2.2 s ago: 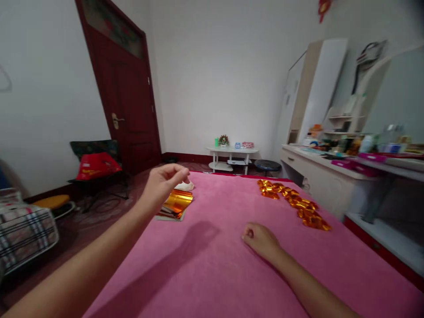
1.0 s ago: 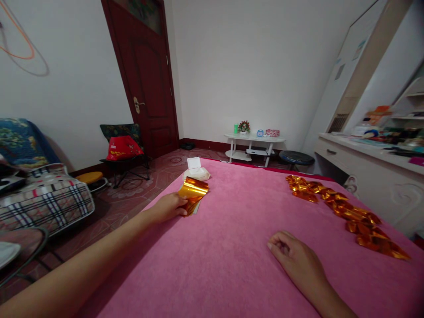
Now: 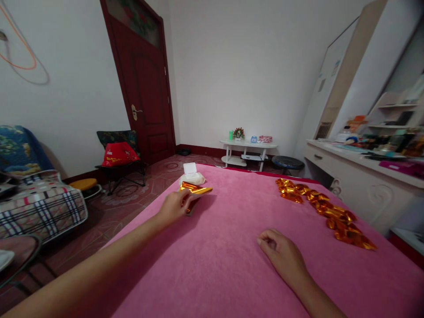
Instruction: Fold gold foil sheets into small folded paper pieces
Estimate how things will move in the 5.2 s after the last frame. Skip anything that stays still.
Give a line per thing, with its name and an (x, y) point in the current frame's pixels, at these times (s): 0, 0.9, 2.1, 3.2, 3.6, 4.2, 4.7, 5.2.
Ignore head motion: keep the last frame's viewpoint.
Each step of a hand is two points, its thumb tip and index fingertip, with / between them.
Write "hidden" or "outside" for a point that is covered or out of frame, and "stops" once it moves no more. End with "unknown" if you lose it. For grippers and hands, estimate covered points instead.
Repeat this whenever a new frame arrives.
gold foil sheet with white back: hidden (270, 250) (262, 259) (255, 243) (252, 243) (248, 229) (250, 233) (250, 236)
right hand: (261, 238)/(262, 243) (274, 233)/(277, 217) (279, 269)/(268, 256) (267, 248)/(274, 257) (266, 248)/(272, 252) (263, 229)/(265, 232) (269, 232)/(261, 234) (265, 236)/(267, 243)

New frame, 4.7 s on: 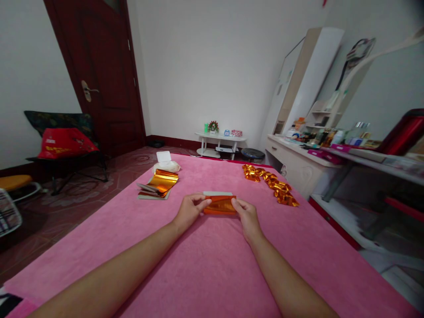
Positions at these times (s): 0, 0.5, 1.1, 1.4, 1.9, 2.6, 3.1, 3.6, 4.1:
right hand: (233, 200)/(228, 203) (231, 203)/(232, 209) (234, 202)/(237, 202) (235, 201)/(234, 200) (235, 201)/(236, 202) (236, 200)/(241, 196) stops

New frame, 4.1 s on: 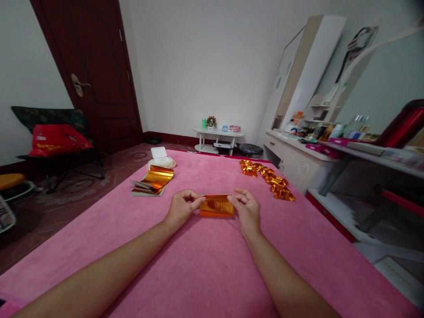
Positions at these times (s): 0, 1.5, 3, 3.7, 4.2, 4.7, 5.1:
gold foil sheet with white back: (217, 207) (222, 215) (218, 216) (217, 216) (219, 216) (221, 195) (216, 191)
left hand: (204, 199)/(201, 202) (216, 217)/(219, 217) (210, 225)/(220, 215) (209, 225)/(219, 217) (211, 228)/(219, 217) (216, 200)/(216, 203) (212, 196)/(211, 203)
right hand: (231, 196)/(236, 191) (227, 208)/(228, 203) (208, 257)/(226, 220) (220, 238)/(233, 222) unknown

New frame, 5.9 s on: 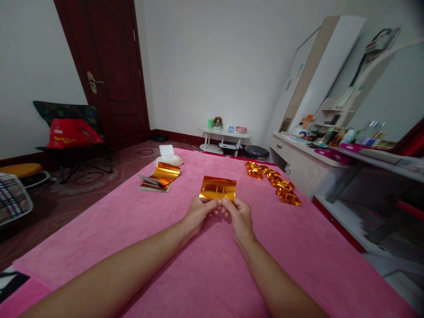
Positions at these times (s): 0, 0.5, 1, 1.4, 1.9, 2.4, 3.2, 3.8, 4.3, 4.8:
gold foil sheet with white back: (218, 189) (236, 185) (222, 193) (223, 194) (215, 190) (220, 192) (223, 208) (223, 209) (220, 215) (217, 217)
left hand: (221, 201)/(220, 207) (206, 191)/(204, 198) (220, 199)/(217, 208) (220, 201)/(216, 209) (215, 197)/(210, 206) (219, 198)/(213, 208) (217, 199)/(219, 203) (215, 197)/(217, 203) (210, 204)/(208, 206) (214, 218)/(219, 221)
right hand: (226, 199)/(224, 207) (242, 195)/(241, 204) (225, 203)/(225, 206) (226, 205)/(227, 208) (238, 204)/(239, 206) (235, 197)/(235, 204) (233, 200)/(231, 201) (236, 199)/(234, 206) (231, 204)/(233, 214) (222, 205)/(220, 193)

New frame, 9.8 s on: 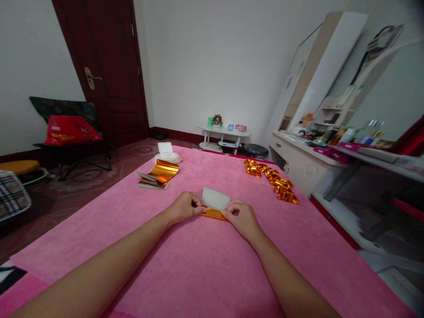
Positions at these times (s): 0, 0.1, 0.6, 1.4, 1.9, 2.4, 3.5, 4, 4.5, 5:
gold foil sheet with white back: (215, 205) (215, 205) (216, 206) (217, 208) (217, 210) (215, 209) (216, 210) (215, 210) (216, 200) (220, 192)
left hand: (207, 210)/(200, 213) (207, 210)/(200, 213) (205, 211)/(200, 211) (204, 215)/(204, 218) (204, 215)/(199, 220) (202, 210)/(197, 219) (202, 213)/(199, 206) (203, 213)/(199, 210) (204, 200)/(198, 201) (215, 201)/(214, 191)
right hand: (227, 212)/(229, 218) (227, 212)/(229, 218) (228, 213)/(230, 218) (227, 215)/(227, 216) (231, 222)/(232, 218) (231, 220)/(229, 222) (229, 221)/(226, 224) (232, 219)/(229, 213) (222, 205)/(223, 201) (222, 198)/(221, 194)

